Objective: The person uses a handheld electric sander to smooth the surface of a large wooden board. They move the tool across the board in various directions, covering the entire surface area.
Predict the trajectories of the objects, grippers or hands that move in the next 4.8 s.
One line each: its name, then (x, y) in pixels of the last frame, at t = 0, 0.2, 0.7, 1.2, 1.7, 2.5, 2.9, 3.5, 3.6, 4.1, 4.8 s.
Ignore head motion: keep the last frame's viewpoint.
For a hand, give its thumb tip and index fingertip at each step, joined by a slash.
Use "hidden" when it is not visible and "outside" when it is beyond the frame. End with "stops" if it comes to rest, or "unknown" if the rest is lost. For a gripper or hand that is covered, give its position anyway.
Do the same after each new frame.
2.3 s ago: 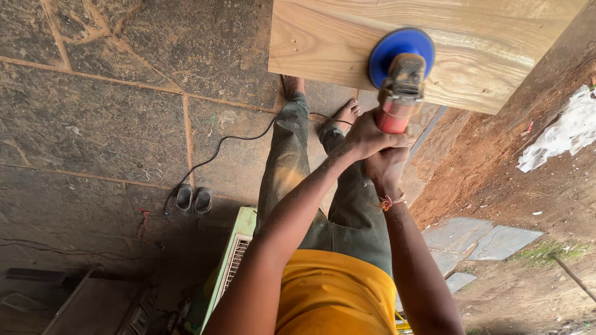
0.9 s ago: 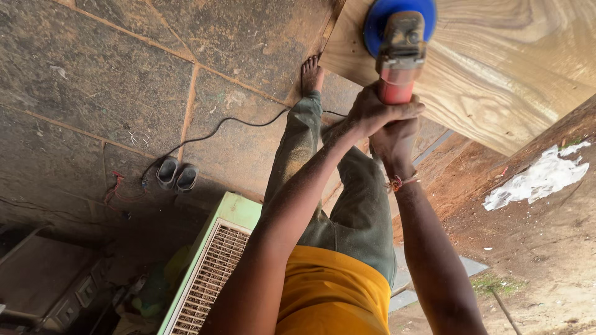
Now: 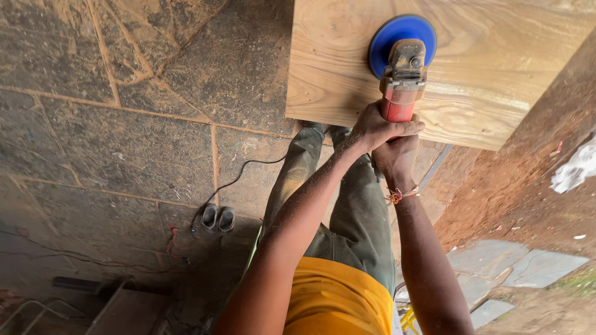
red electric sander with blue disc: (403, 79) (441, 81) (376, 114) (469, 139) (406, 132) (462, 146) (334, 59) (460, 100) (440, 99) (357, 63) (392, 86)
left hand: (418, 128)/(412, 119) (447, 135)/(438, 122) (395, 155)/(387, 143) (474, 187)/(462, 174) (435, 177)/(422, 168) (457, 192)/(443, 177) (368, 98)/(366, 91) (443, 149)/(434, 130) (431, 149)/(419, 121) (387, 107)/(380, 101) (395, 135)/(386, 116)
right hand: (371, 125)/(394, 116) (402, 123)/(423, 120) (363, 162)/(381, 144) (428, 172)/(450, 167) (389, 173)/(409, 159) (420, 174)/(437, 169) (341, 119)/(354, 111) (406, 134)/(418, 133) (392, 136)/(402, 131) (343, 111)/(361, 103) (363, 130)/(383, 124)

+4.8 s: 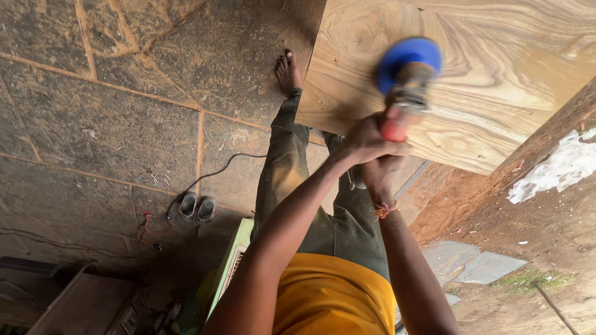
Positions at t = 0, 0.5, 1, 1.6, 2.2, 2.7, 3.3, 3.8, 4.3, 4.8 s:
red electric sander with blue disc: (406, 97) (394, 71) (360, 94) (411, 47) (351, 36) (442, 40) (377, 4) (459, 19) outside (377, 15)
left hand: (406, 150)/(397, 127) (412, 122)/(404, 111) (389, 135)/(383, 127) (432, 99)/(424, 91) (379, 82)/(372, 80) (450, 95)/(434, 76) (409, 53)/(404, 52) (462, 75)/(444, 64) (423, 47)/(411, 45) (409, 58)/(399, 54)
right hand: (371, 139)/(391, 133) (364, 119)/(387, 111) (365, 133)/(367, 124) (379, 100)/(403, 92) (352, 95)/(364, 92) (398, 92)/(421, 87) (365, 70)/(379, 68) (438, 58)/(426, 66) (375, 58)/(391, 52) (370, 62)/(376, 60)

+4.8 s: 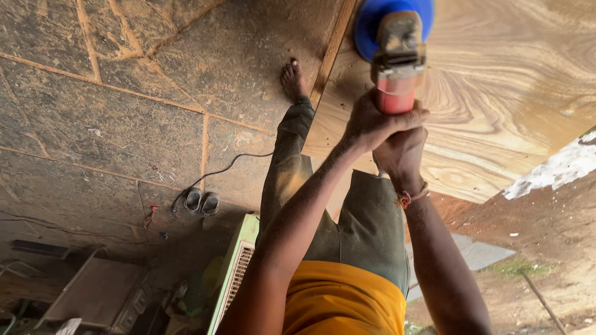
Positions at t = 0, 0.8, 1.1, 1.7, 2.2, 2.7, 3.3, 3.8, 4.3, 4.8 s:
red electric sander with blue disc: (398, 63) (439, 63) (409, 40) (439, 73) (482, 68) (390, 1) (588, 78) outside outside outside
left hand: (427, 117)/(416, 106) (445, 126)/(428, 104) (430, 104)/(422, 91) (450, 130)/(437, 113) (487, 131)/(473, 115) (422, 77)/(413, 69) (560, 140)/(536, 118) (446, 40)/(435, 32) (565, 71)/(545, 59) (584, 151)/(553, 127)
right hand: (385, 108)/(391, 103) (386, 112)/(407, 106) (377, 108)/(399, 96) (409, 118)/(417, 106) (427, 117)/(451, 115) (372, 83)/(393, 62) (517, 115)/(527, 117) (383, 70)/(402, 51) (509, 70)/(534, 63) (566, 125)/(568, 127)

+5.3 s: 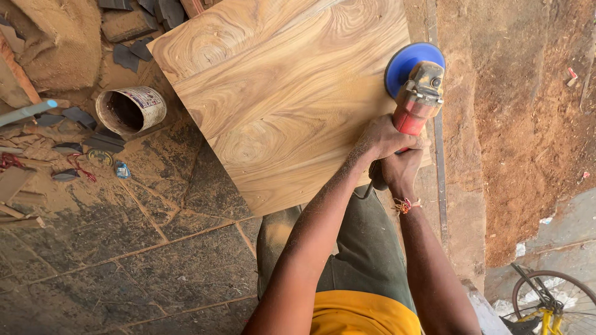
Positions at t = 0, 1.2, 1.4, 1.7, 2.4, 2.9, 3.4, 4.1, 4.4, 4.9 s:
red electric sander with blue disc: (418, 99) (262, 175) (340, 144) (405, 155) (299, 167) (318, 174) (440, 178) outside outside (561, 296)
left hand: (420, 143)/(406, 131) (299, 189)/(294, 179) (367, 183)/(361, 172) (410, 197)/(396, 183) (318, 202)/(311, 192) (350, 203)/(347, 194) (393, 244)/(382, 197) outside outside outside
right hand: (381, 133)/(394, 132) (287, 207)/(293, 194) (335, 188)/(350, 175) (368, 189)/(385, 183) (284, 206)/(301, 196) (328, 211)/(339, 193) (393, 202)/(416, 192) (484, 334)/(474, 302) outside/(540, 324) (498, 285)/(493, 249)

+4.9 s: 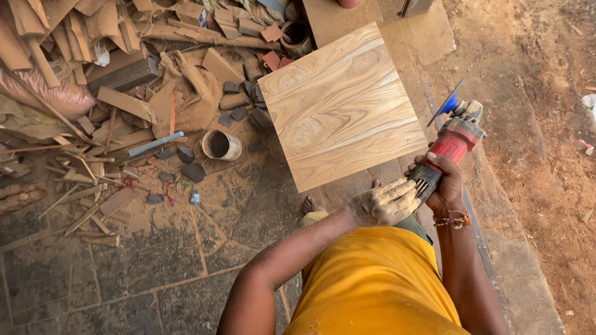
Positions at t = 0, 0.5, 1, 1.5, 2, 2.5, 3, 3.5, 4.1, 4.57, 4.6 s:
red electric sander with blue disc: (455, 138) (477, 170) (499, 166) (491, 160) (460, 117) (448, 81) (439, 85) (454, 104) (489, 125) (481, 135) (479, 134)
left hand: (408, 210)/(419, 200) (325, 157)/(298, 142) (385, 140)/(382, 119) (350, 56)/(328, 49) (349, 56)/(331, 44) (355, 59)/(337, 48) (355, 64)/(338, 53) (366, 51)/(344, 44) (380, 19)/(359, 5) (379, 54)/(359, 42) (378, 55)/(358, 42)
right hand: (432, 155)/(430, 147) (457, 184)/(454, 176) (480, 177)/(476, 173) (470, 169)/(470, 168) (451, 118)/(447, 126) (436, 85)/(435, 90) (428, 88)/(429, 93) (439, 106)/(442, 113) (472, 128)/(469, 136) (462, 139)/(465, 146) (460, 139)/(464, 146)

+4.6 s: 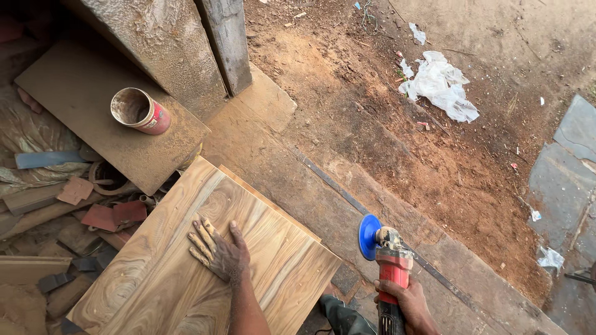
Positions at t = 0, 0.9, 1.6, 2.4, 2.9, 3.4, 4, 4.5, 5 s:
red electric sander with blue disc: (392, 261) (341, 259) (330, 271) (358, 264) (397, 263) (369, 275) (311, 289) (300, 289) outside
left hand: (234, 223)/(200, 218) (237, 226)/(206, 222) (234, 225)/(203, 220) (269, 232)/(244, 217) (258, 239)/(227, 228) (265, 278)/(237, 264) outside outside outside/(251, 331)
right hand: (379, 283)/(386, 277) (347, 290)/(357, 262) (340, 296)/(343, 264) (356, 294)/(371, 278) (386, 286)/(396, 270) (362, 304)/(370, 288) (300, 327)/(305, 311) (290, 331)/(296, 309) outside/(244, 325)

